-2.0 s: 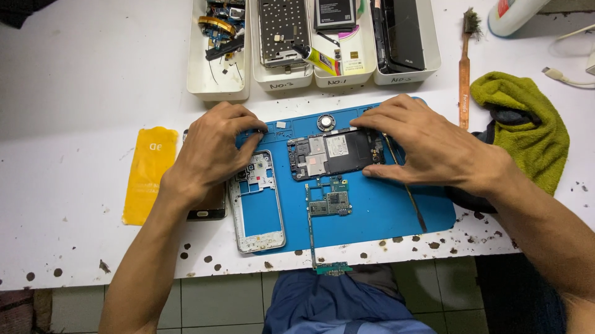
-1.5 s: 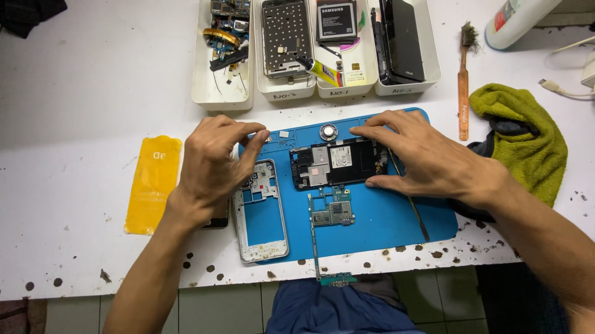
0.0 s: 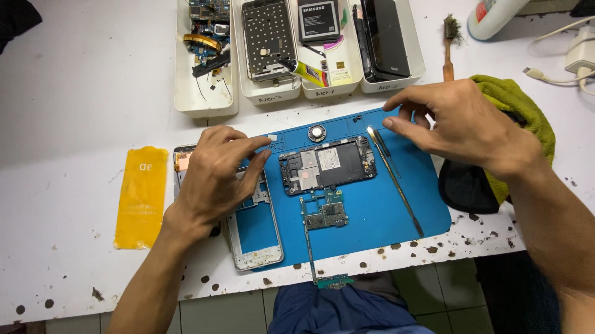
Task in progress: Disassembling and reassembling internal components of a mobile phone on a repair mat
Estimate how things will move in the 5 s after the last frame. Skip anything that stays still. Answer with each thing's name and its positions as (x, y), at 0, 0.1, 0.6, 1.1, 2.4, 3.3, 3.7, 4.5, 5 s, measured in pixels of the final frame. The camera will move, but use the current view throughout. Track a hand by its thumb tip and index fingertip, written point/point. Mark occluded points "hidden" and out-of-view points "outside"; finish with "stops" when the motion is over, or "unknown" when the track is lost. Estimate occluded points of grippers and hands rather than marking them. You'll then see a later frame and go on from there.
small black screwdriver: (388, 154) (388, 154) (395, 154) (361, 122) (350, 134) (351, 128) (350, 132) (356, 171) (356, 176)
left hand: (268, 156)/(269, 140) (270, 154)/(270, 141) (272, 154)/(274, 137) (308, 162)/(313, 142) (312, 163)/(315, 143) (312, 164)/(314, 144) (310, 164)/(317, 141) (259, 166)/(265, 141) (314, 240)/(309, 224)
right hand: (389, 128)/(386, 106) (391, 144)/(384, 122) (395, 154)/(389, 130) (372, 126)/(371, 113) (357, 135)/(356, 130) (360, 128)/(360, 124) (370, 133)/(367, 122) (362, 182)/(347, 162) (361, 176)/(352, 160)

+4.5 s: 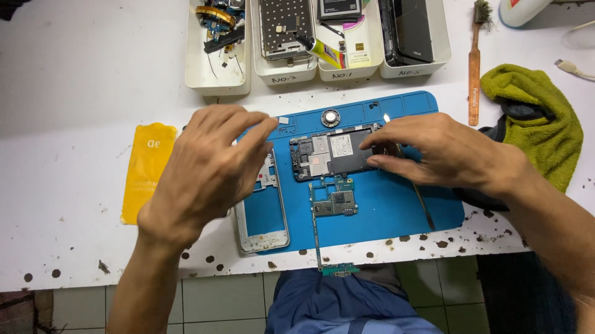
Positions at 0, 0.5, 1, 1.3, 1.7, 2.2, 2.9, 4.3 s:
small black screwdriver: (370, 158) (370, 162) (370, 160) (365, 164) (359, 163) (353, 152) (342, 157) (298, 128)
left hand: (268, 148)/(276, 121) (321, 227)/(317, 210) (329, 216)/(318, 207) (313, 218)/(304, 206) (305, 223)/(298, 211) (259, 174)/(269, 158) (222, 113)/(229, 101) (261, 147)/(283, 132)
right hand: (375, 169)/(361, 148) (374, 163)/(366, 146) (374, 163)/(369, 147) (369, 161)/(367, 147) (366, 156)/(367, 144) (361, 150)/(358, 137) (351, 157)/(347, 144) (306, 132)/(303, 120)

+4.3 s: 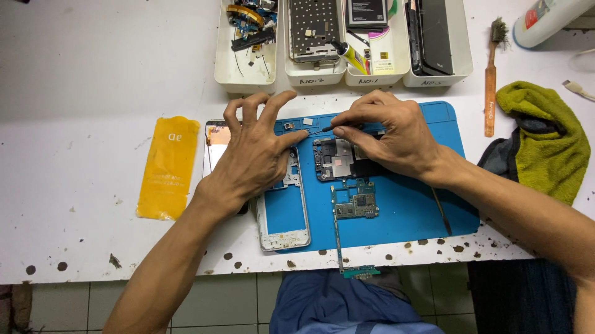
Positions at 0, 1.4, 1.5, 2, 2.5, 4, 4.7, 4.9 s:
small black screwdriver: (328, 129) (388, 115) (387, 114) (376, 125) (383, 122) (389, 140) (362, 169) (369, 156)
left hand: (286, 145)/(308, 132) (286, 139)/(310, 124) (303, 141)/(322, 124) (341, 142)/(355, 134) (333, 141)/(356, 131) (374, 146)/(383, 127) (352, 117)/(357, 127) (366, 139)/(372, 135)
right hand: (336, 133)/(335, 121) (401, 117)/(401, 105) (400, 117)/(398, 107) (385, 126)/(382, 121) (397, 126)/(395, 122) (404, 154)/(410, 143) (371, 184)/(367, 169) (373, 170)/(375, 155)

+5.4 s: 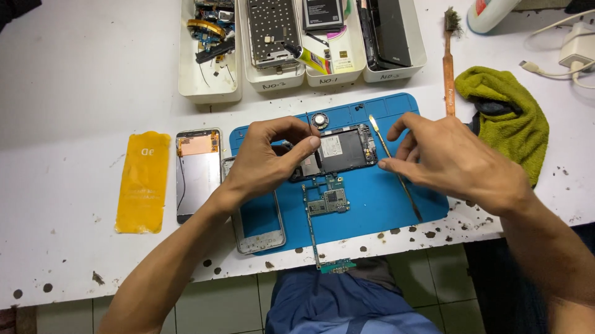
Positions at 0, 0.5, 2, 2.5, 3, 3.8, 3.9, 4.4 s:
small black screwdriver: (314, 147) (298, 137) (245, 183) (312, 171) (326, 158) (333, 103) (332, 109) (338, 110)
left hand: (318, 140)/(320, 140) (302, 135)/(303, 122) (264, 180)/(256, 158) (316, 164)/(295, 150) (327, 157)/(315, 140) (270, 142)/(268, 133) (271, 139)/(273, 135) (272, 141)/(274, 136)
right hand: (386, 168)/(391, 140) (399, 159)/(400, 141) (356, 178)/(337, 133) (321, 184)/(322, 153) (330, 172)/(333, 147) (345, 104)/(336, 93) (342, 106)/(340, 104) (344, 113)/(341, 109)

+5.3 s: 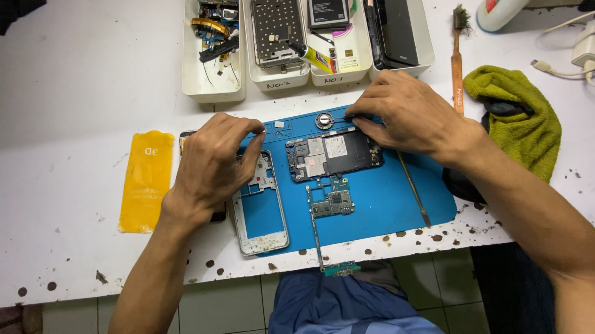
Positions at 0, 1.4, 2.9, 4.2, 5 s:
black phone midframe: (334, 154) (341, 156) (311, 191) (322, 184) (333, 187)
green phone motherboard: (331, 201) (331, 201) (277, 208) (362, 151) (360, 156)
left hand: (263, 133)/(264, 131) (303, 202)/(291, 186) (270, 231)/(266, 172) (320, 239)/(319, 228) (334, 170)/(331, 137)
right hand: (357, 120)/(353, 115) (357, 170)/(355, 128) (296, 215)/(333, 191) (379, 150)/(362, 114) (376, 155)/(365, 119)

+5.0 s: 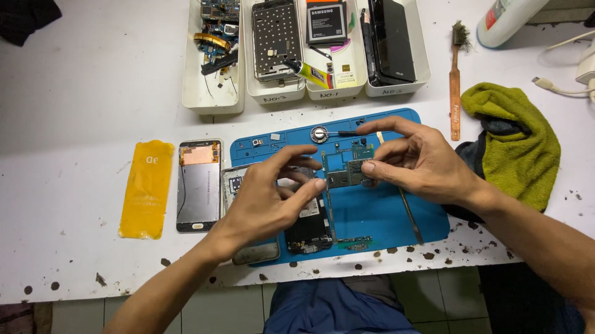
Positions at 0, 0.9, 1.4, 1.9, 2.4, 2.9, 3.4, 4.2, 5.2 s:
green phone motherboard: (350, 171) (353, 173) (339, 174) (338, 175) (341, 178) (341, 180) (349, 169) (327, 165) (361, 166)
left hand: (322, 186)/(322, 152) (344, 188)/(345, 166) (327, 182)/(347, 163) (324, 171)/(342, 158) (321, 176)/(333, 172) (321, 167)/(326, 163) (317, 165)/(317, 189) (343, 199)/(346, 185) (324, 213)/(352, 168)
right hand: (364, 171)/(355, 134) (364, 183)/(355, 168) (362, 178)/(348, 164) (361, 179)/(361, 147) (362, 176)/(354, 160) (363, 176)/(355, 163) (369, 161)/(360, 148) (358, 166)/(347, 149) (354, 190)/(374, 150)

